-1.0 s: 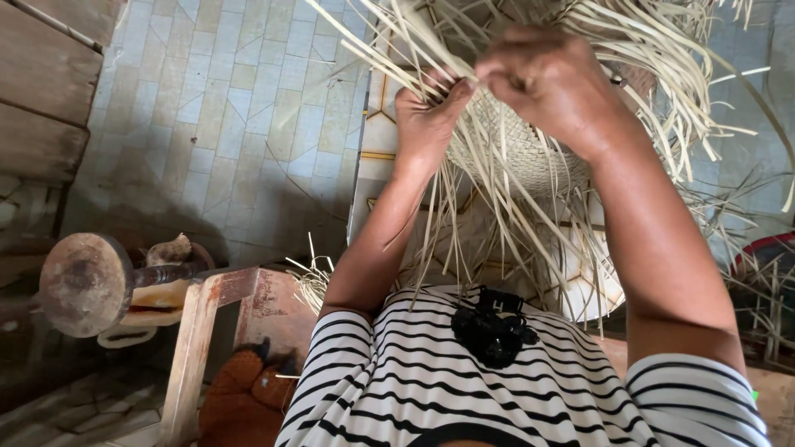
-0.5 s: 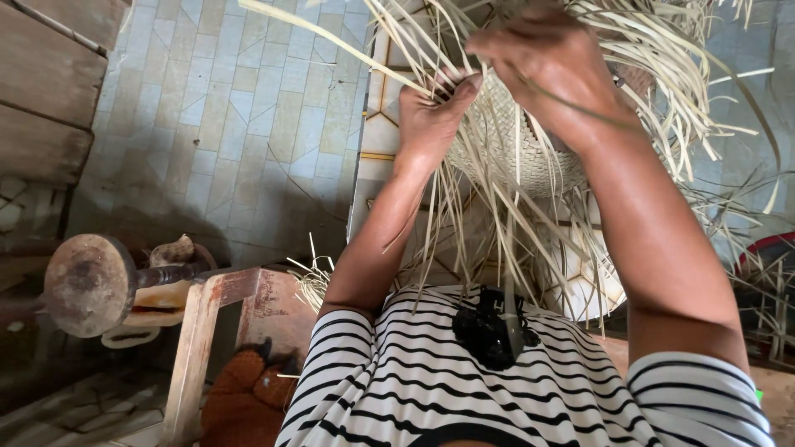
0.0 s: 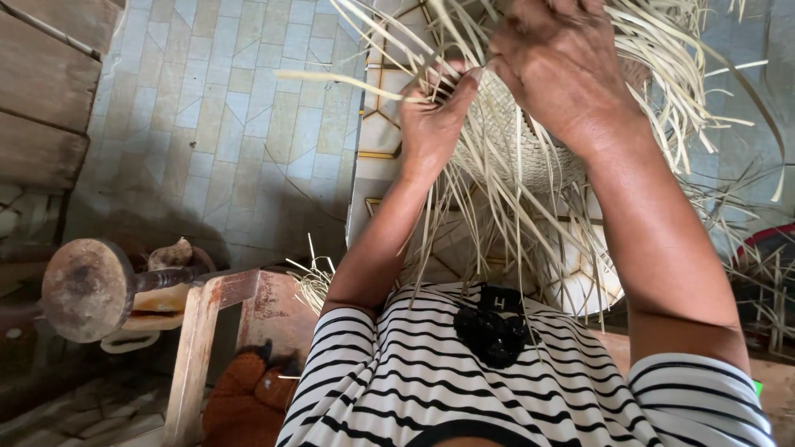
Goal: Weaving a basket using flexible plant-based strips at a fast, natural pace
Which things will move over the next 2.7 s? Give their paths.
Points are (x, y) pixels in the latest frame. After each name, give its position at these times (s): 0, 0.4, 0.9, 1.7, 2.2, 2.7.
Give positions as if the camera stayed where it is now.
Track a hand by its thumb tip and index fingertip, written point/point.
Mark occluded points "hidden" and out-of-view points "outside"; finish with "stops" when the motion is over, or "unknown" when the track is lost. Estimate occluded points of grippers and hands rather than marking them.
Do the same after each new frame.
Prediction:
partly woven basket on wooden mold: (559, 106) (571, 103) (573, 108) (568, 96) (560, 95) (578, 89)
thin loose plant strip: hidden hidden hidden (618, 291) (613, 300) outside
left hand: (478, 78)/(470, 80) (473, 77)/(474, 72) (485, 70)/(486, 86) (484, 60)/(479, 55) (477, 65)/(476, 62) (489, 54)/(486, 69)
right hand: (491, 66)/(506, 48) (494, 98)/(499, 108) (526, 141)/(524, 136) (651, 334)/(641, 334) (650, 368)/(634, 358) outside

